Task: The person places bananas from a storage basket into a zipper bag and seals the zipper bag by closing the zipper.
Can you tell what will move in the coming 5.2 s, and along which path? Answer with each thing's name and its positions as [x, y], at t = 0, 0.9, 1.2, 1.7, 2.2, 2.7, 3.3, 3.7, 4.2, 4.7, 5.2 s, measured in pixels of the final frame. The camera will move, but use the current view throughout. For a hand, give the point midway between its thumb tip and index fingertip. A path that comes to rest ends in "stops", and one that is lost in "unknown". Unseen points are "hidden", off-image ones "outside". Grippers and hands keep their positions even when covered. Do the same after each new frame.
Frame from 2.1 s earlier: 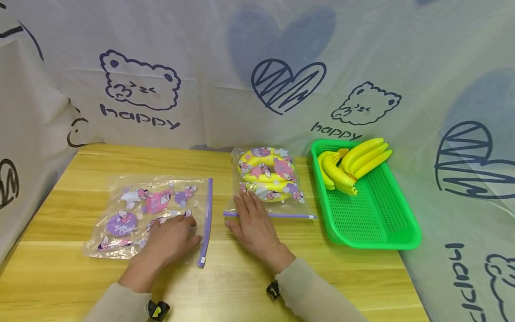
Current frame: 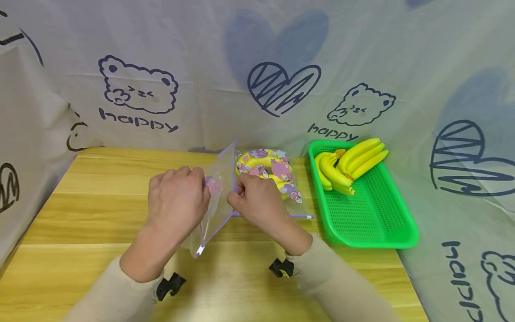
clear printed zipper bag with purple zip: [213, 204] [213, 209] [215, 211] [217, 210] [215, 209] [216, 216] stops
bunch of yellow bananas: [332, 173] [332, 173] [332, 173] [332, 173] [332, 173] [332, 173] [332, 173] [332, 173] [332, 173] [332, 173] [323, 163]
left hand: [200, 188] [187, 183] [170, 188] [188, 188] [169, 192] [173, 200] [176, 197] [187, 195] stops
right hand: [239, 195] [250, 191] [269, 185] [259, 186] [262, 183] [255, 186] [255, 185] [248, 183] [253, 174] [299, 166] [327, 166]

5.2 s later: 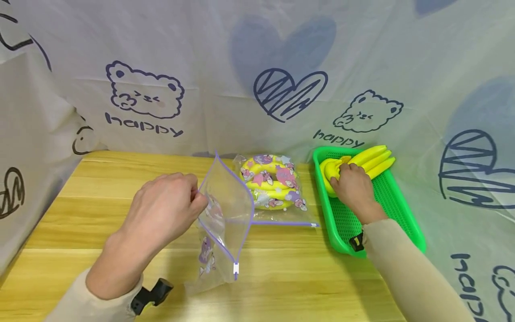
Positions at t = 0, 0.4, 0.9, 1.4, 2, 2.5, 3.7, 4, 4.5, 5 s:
bunch of yellow bananas: [331, 172] [330, 172] [332, 174] [335, 184] [342, 199] [338, 196] [339, 196] [338, 197] [340, 194] [342, 182]
right hand: [332, 172] [332, 175] [334, 181] [341, 195] [348, 202] [333, 201] [336, 199] [336, 198] [338, 196] [340, 188]

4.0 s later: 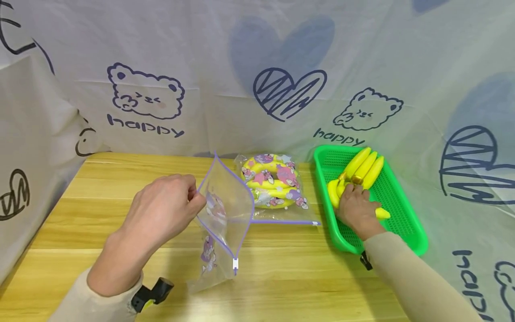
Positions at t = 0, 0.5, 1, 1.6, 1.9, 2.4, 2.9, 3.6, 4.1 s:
clear printed zipper bag with purple zip: [223, 222] [223, 222] [220, 221] [223, 224] [224, 228] [213, 233] [239, 239] [208, 182] [214, 175]
bunch of yellow bananas: [339, 195] [341, 192] [343, 180] [291, 176] [269, 188] [254, 225] [261, 213] [255, 202] [250, 196]
left hand: [189, 200] [189, 200] [188, 198] [199, 195] [206, 196] [210, 196] [228, 208] [233, 198] [233, 198]
right hand: [337, 196] [339, 194] [341, 186] [297, 180] [277, 193] [265, 228] [257, 203] [249, 179] [252, 171]

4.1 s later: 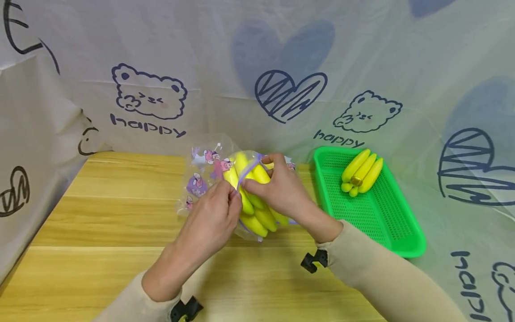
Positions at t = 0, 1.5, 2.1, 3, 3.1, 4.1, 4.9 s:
clear printed zipper bag with purple zip: [216, 174] [225, 164] [228, 171] [228, 212] [226, 214] [219, 210] [220, 215]
bunch of yellow bananas: [251, 195] [244, 182] [239, 178] [227, 227] [224, 228] [221, 219] [221, 219]
left hand: [235, 197] [227, 186] [241, 195] [221, 196] [221, 197] [197, 191] [178, 195]
right hand: [253, 170] [243, 179] [241, 172] [236, 230] [236, 229] [259, 200] [258, 191]

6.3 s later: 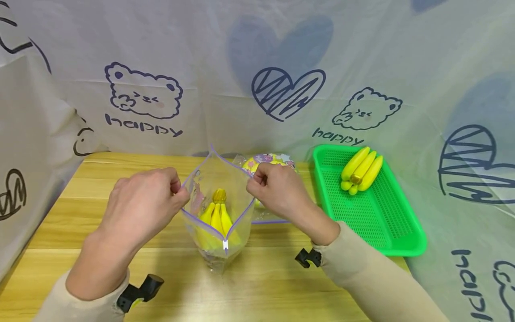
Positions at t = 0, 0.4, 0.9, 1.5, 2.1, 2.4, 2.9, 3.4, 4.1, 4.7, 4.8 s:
bunch of yellow bananas: [361, 171] [361, 171] [361, 171] [361, 171] [361, 171] [361, 162] [361, 163] [362, 165] [351, 188] [344, 186] [344, 186]
left hand: [176, 194] [176, 194] [182, 193] [191, 193] [189, 194] stops
right hand: [257, 185] [254, 184] [251, 184] [282, 182] [328, 172] [345, 171] [346, 179] [346, 179] [334, 170] [337, 182] [338, 186]

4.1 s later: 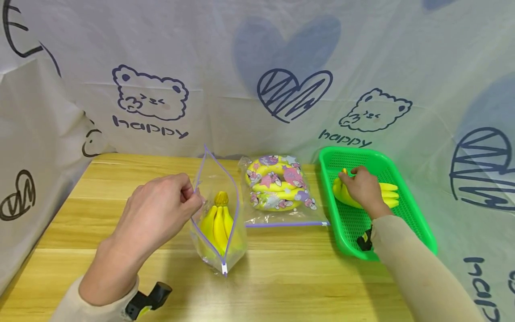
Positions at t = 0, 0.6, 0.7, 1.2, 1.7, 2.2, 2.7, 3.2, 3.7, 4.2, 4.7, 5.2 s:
bunch of yellow bananas: [358, 192] [352, 190] [351, 190] [350, 189] [353, 198] [352, 195] [351, 194] [359, 195] [357, 195] [354, 196] [357, 182] [317, 174]
right hand: [341, 172] [343, 184] [344, 188] [346, 190] [345, 191] [346, 183] [345, 184] [355, 186] [355, 183] [354, 182] [353, 175] [321, 167]

